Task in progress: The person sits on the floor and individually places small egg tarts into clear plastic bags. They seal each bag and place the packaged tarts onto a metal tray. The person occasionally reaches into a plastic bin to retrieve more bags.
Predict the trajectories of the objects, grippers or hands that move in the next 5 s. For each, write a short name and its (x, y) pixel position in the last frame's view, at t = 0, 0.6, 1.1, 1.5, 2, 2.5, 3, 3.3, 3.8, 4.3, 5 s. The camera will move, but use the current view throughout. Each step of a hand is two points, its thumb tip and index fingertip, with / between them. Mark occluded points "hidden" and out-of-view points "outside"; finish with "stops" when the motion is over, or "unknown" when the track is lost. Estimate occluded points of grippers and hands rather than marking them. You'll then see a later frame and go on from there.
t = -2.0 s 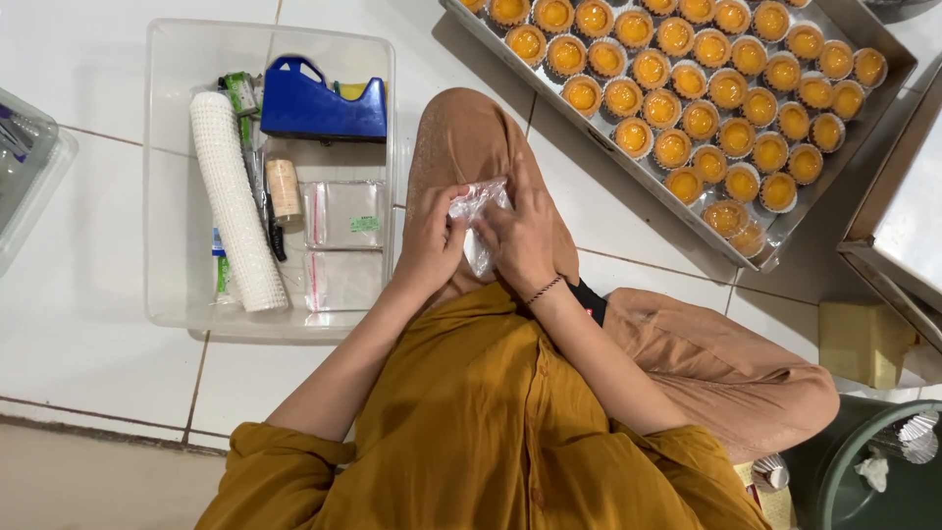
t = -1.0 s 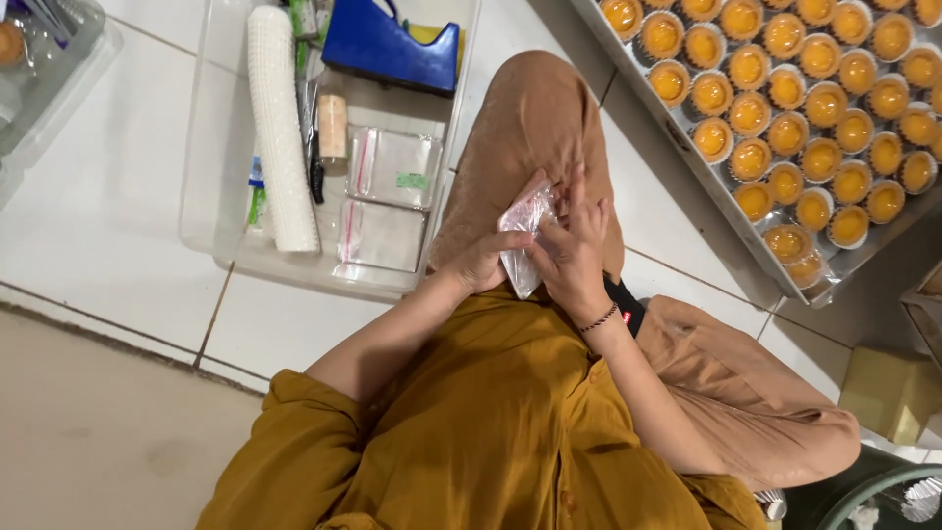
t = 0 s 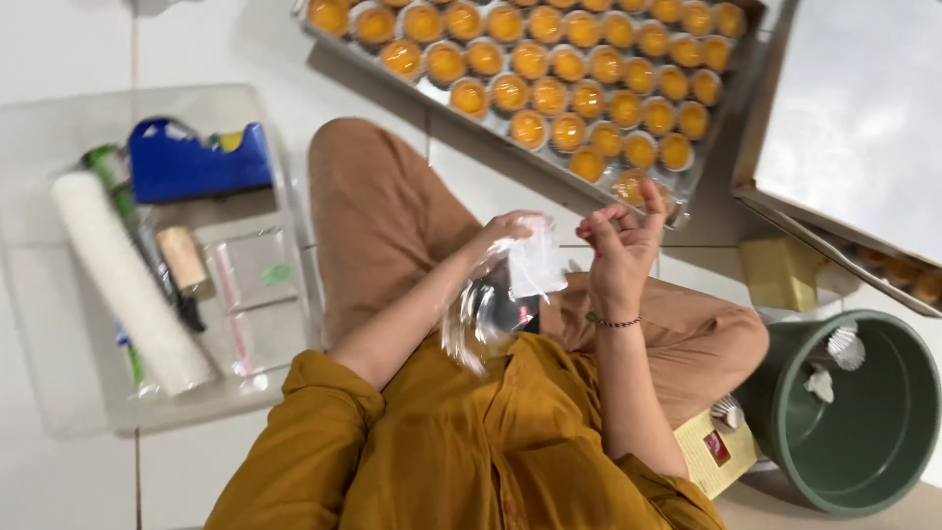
crumpled bunch of clear plastic bags: (534, 259) (534, 229) stops
single clear plastic bag: (478, 317) (487, 284) (467, 277) (496, 273) (507, 275) (517, 277) (527, 276) (528, 261) (530, 263) (532, 251) (540, 221)
left hand: (523, 246)/(540, 218) (470, 281)/(487, 249) (466, 274)/(473, 246) (488, 258)/(481, 264) (494, 248)/(493, 255) (517, 266)/(513, 258) (529, 270)/(520, 265) (490, 224)/(501, 244) (525, 250)/(520, 240) (527, 238)/(530, 240) (509, 208)/(514, 202)
right hand: (592, 214)/(640, 188) (458, 302)/(465, 273) (462, 282)/(467, 235) (504, 251)/(500, 252) (489, 271)/(493, 280) (524, 236)/(532, 264) (539, 260)/(536, 258) (551, 258)/(540, 250) (549, 262)/(559, 245) (544, 258)/(563, 258) (568, 170)/(607, 168)

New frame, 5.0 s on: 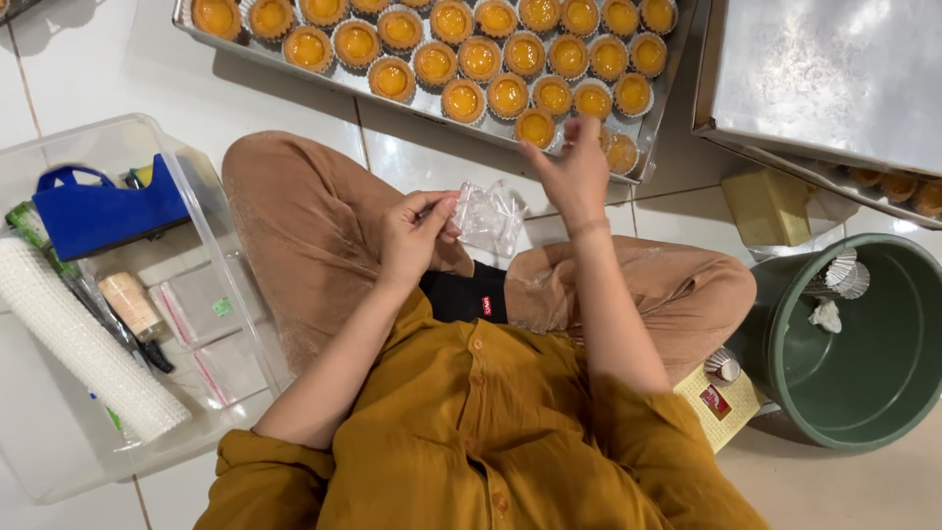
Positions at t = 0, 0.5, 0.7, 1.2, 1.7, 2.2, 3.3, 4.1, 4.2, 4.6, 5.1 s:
single clear plastic bag: (489, 211) (483, 191) (496, 193) (504, 211) (506, 214) (514, 220) (525, 176) (586, 143) (587, 142) (606, 148) (618, 145)
egg tart in paper cup: (536, 130) (564, 128) (543, 187) (507, 217) (510, 216) (516, 219) (523, 177) (587, 142) (588, 141) (607, 147) (619, 145)
plastic-wrapped egg tart: (588, 143) (588, 143) (588, 143) (588, 143) (588, 143) (588, 143) (588, 143) (611, 143) (614, 143) (626, 143) (633, 147)
left hand: (452, 202)/(457, 194) (444, 172)/(449, 166) (457, 171)/(463, 166) (469, 178)/(481, 176) (492, 192)/(487, 190) (482, 189)/(498, 184) (543, 206)/(536, 160) (594, 162)/(594, 131) (593, 164)/(591, 130) (606, 170)/(611, 127) (623, 172)/(621, 119)
right hand: (514, 147)/(557, 136) (538, 132)/(578, 110) (526, 188)/(533, 167) (537, 215)/(537, 196) (540, 192)/(530, 198) (551, 181)/(545, 189) (607, 158)/(628, 164) (637, 169)/(652, 167) (641, 168)/(647, 171) (672, 158)/(674, 163) (666, 165)/(668, 168)

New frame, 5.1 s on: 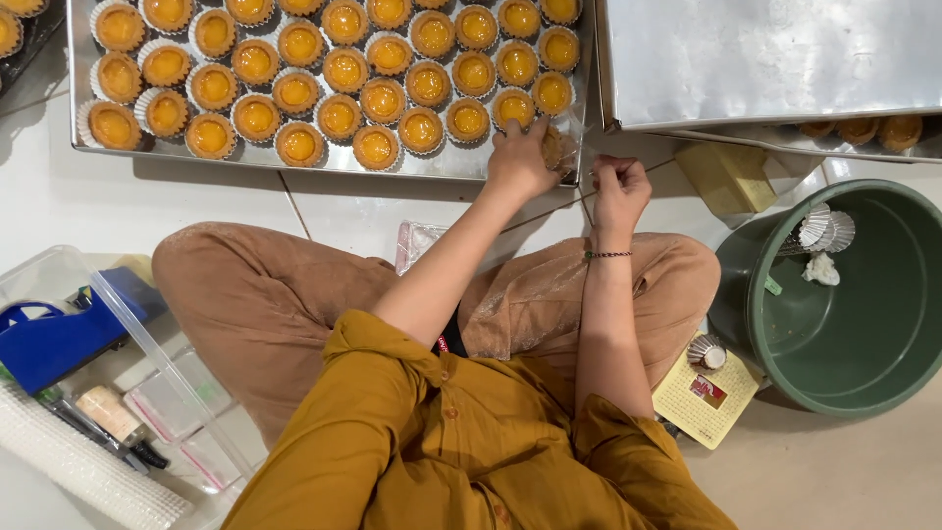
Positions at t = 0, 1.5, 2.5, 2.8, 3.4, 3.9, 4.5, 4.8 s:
crumpled bunch of clear plastic bags: (422, 246) (413, 255) (384, 242) stops
single clear plastic bag: (549, 149) (511, 166) stops
egg tart in paper cup: (549, 149) (511, 166) stops
small stack of clear plastic bags: hidden hidden (194, 476) (145, 492) (300, 447) (300, 405) (314, 345) (300, 344)
single clear plastic bag: hidden hidden hidden hidden hidden (313, 357) (372, 345) (353, 330)
plastic-wrapped egg tart: (561, 150) (530, 159) stops
left hand: (557, 178)/(544, 123) (351, 338)/(335, 315) (165, 484)/(164, 479) outside (323, 451)/(342, 409) (311, 393)/(332, 381) (348, 331)/(351, 355) (329, 319)/(340, 345)
right hand: (597, 163)/(600, 166) (437, 258)/(446, 249) (186, 453)/(147, 431) (124, 478)/(110, 463) (293, 409)/(275, 388) (327, 324)/(322, 318) (363, 298)/(395, 315) (359, 315)/(397, 312)

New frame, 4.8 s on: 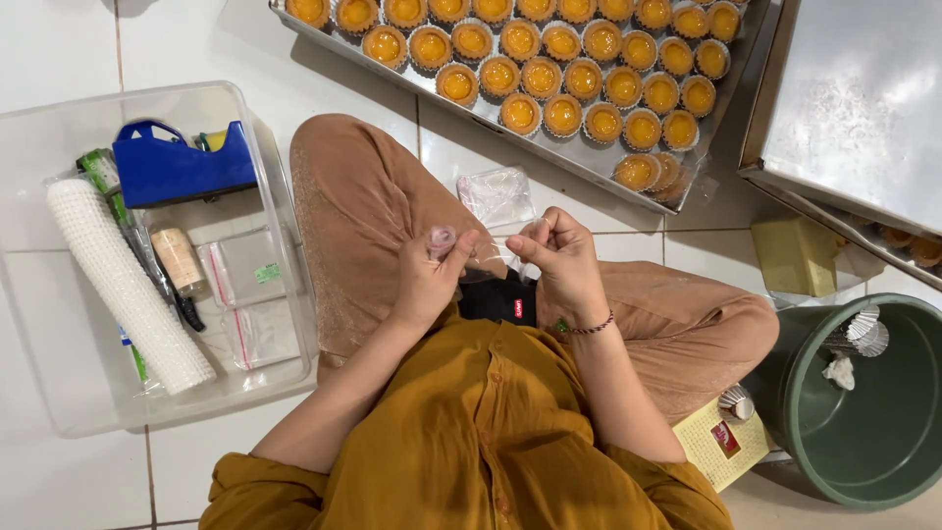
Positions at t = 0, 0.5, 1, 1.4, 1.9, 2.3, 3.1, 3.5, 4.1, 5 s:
egg tart in paper cup: (601, 122) (601, 122) (601, 122) (601, 122) (601, 122) (601, 122) (585, 156) (562, 199) (559, 211) (561, 209)
small stack of clear plastic bags: (440, 243) (438, 241) (438, 243) (443, 239) (451, 238) (460, 200) (477, 161) (478, 171) (488, 187) (497, 205)
single clear plastic bag: (493, 247) (492, 251) (495, 251) (485, 247) (496, 243) (509, 192) (528, 168) (543, 190) (553, 207) (559, 208)
left hand: (477, 230)/(472, 258) (476, 234)/(469, 243) (472, 234)/(460, 247) (472, 232)/(466, 239) (489, 237)/(490, 221) (489, 206)/(494, 202) (511, 162)/(508, 162) (513, 170)/(512, 174) (521, 187)/(523, 190) (535, 212)/(523, 213)
right hand: (505, 236)/(540, 245) (511, 239)/(545, 243) (518, 232)/(546, 235) (515, 234)/(528, 228) (525, 236)/(531, 244) (572, 163)/(594, 144) (560, 187)/(587, 133) (582, 202)/(582, 166) (588, 206)/(584, 204) (574, 188)/(572, 189)

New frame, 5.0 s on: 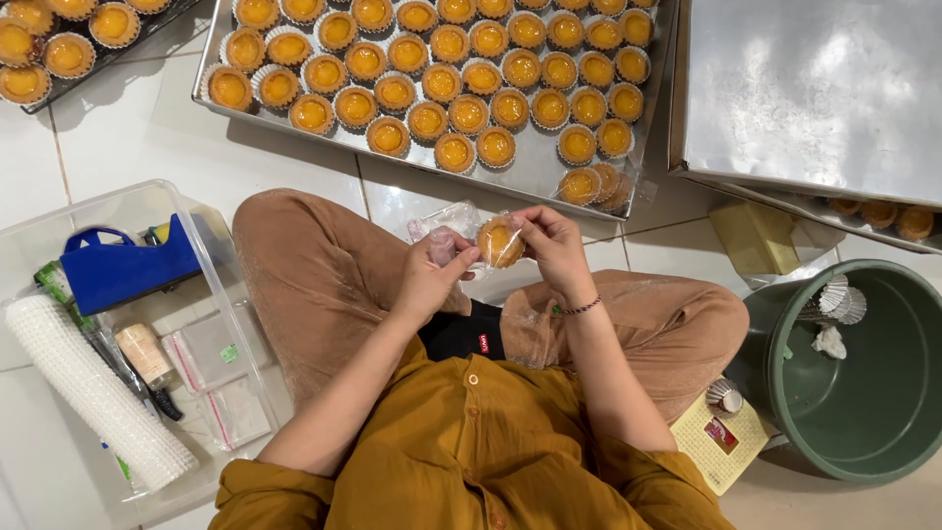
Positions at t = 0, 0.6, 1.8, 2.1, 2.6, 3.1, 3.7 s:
egg tart in paper cup: (500, 241) (521, 226) (496, 229) (500, 225) (553, 182) (520, 185) (520, 185)
small stack of clear plastic bags: (440, 247) (413, 242) (446, 236) (468, 243) (476, 259) (451, 323) (390, 301)
single clear plastic bag: (499, 240) (519, 226) (496, 229) (503, 225) (554, 182) (520, 185) (520, 185)
left hand: (478, 248)/(468, 250) (449, 237)/(438, 242) (473, 216)/(470, 222) (493, 207)/(494, 214) (462, 210)/(500, 223) (476, 302)/(487, 307) (408, 310)/(408, 307)
right hand: (512, 217)/(512, 218) (548, 209)/(545, 212) (529, 214)/(535, 221) (532, 212)/(540, 226) (566, 180)/(587, 171) (456, 279)/(458, 272) (404, 297)/(436, 310)

